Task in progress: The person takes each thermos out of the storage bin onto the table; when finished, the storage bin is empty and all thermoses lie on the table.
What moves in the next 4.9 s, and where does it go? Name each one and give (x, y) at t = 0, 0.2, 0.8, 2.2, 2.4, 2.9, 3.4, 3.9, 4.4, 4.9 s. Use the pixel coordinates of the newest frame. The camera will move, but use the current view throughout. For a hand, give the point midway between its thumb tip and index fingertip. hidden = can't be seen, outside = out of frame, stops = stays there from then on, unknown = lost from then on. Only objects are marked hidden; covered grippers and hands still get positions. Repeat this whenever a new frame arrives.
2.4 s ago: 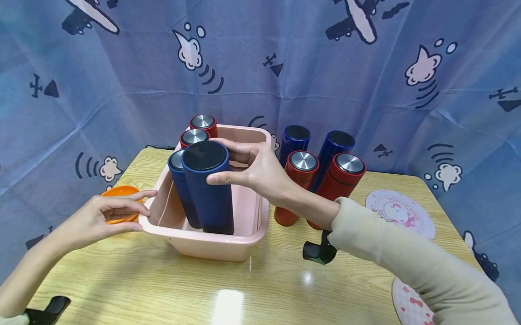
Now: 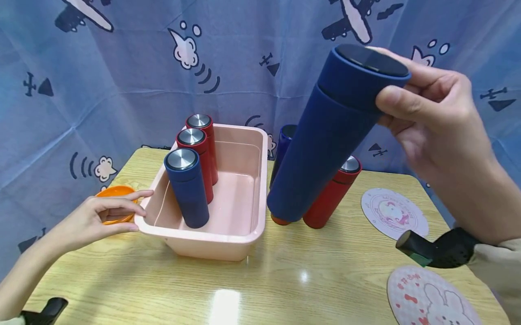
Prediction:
blue thermos with black top: hidden (336, 151) (323, 185) (299, 216) (296, 216) (294, 217) (291, 216) (290, 217) (289, 218) (288, 222)

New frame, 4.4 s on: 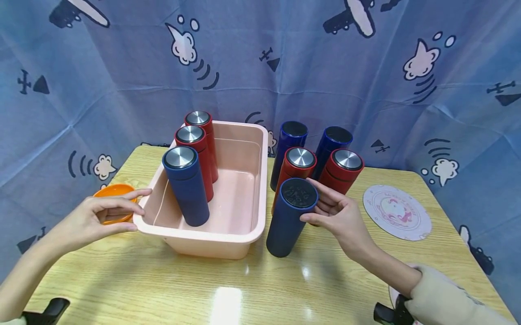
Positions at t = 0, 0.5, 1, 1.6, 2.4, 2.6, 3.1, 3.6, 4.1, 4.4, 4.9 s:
blue thermos with black top: (289, 218) (295, 207) stops
right hand: (313, 197) (343, 181) (339, 160) (265, 143) (202, 152) (200, 155) (201, 164) (200, 162) (200, 162) (198, 164) (195, 168)

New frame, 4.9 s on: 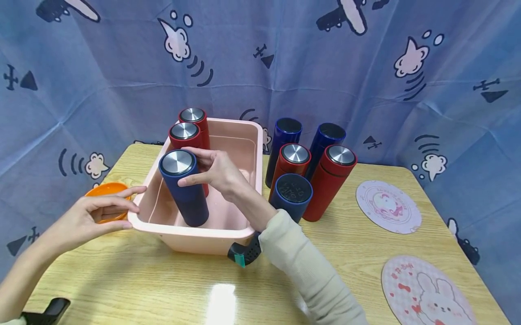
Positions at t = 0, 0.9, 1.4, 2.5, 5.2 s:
blue thermos with silver top: (186, 190) (188, 187) (202, 190) (227, 197) (324, 210)
right hand: (190, 165) (193, 159) (204, 164) (239, 173) (364, 167)

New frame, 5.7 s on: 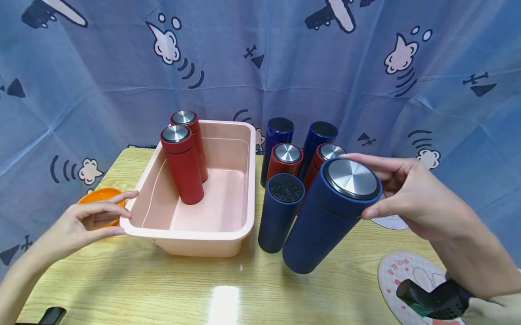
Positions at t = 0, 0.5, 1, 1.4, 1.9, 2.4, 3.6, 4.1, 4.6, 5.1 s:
blue thermos with silver top: (327, 217) (339, 216) (343, 213) (336, 214) (329, 212) (325, 209) stops
right hand: (360, 183) (370, 188) (374, 187) (366, 189) (356, 188) (349, 186) (361, 181) (360, 147) (304, 110) (245, 98)

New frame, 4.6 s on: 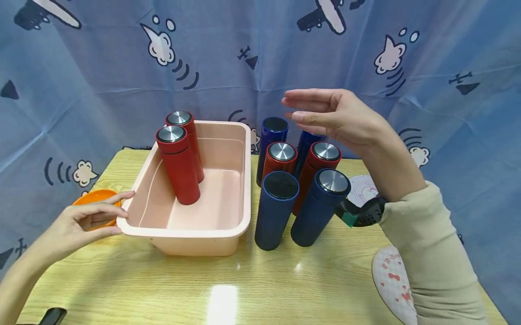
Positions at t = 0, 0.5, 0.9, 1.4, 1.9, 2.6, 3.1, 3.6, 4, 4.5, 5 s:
right hand: (297, 109) (240, 98) (209, 93) (195, 98) (183, 115) (186, 129) (183, 134) (183, 139) (184, 140) (184, 138) (186, 131)

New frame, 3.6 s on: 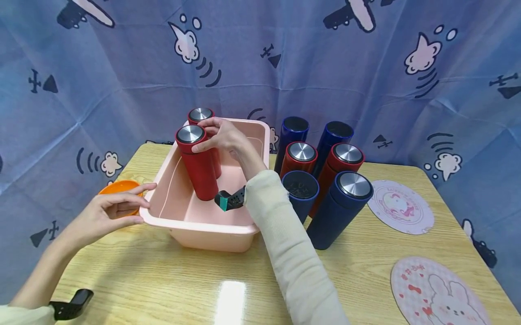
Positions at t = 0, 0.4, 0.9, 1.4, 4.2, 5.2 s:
red thermos with silver top: (199, 164) (202, 165) (204, 165) (207, 162) (289, 219) (366, 237)
right hand: (205, 136) (206, 137) (206, 135) (208, 129) (331, 175) (403, 208)

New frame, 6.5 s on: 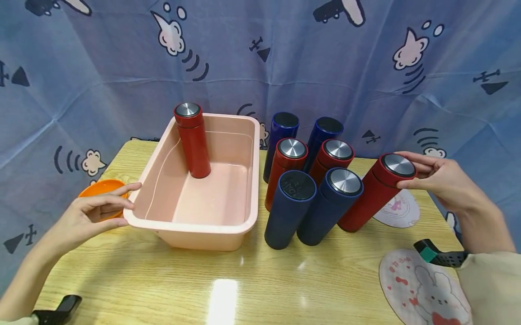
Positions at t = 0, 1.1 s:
red thermos with silver top: (374, 194) (366, 160)
right hand: (402, 169) (386, 142)

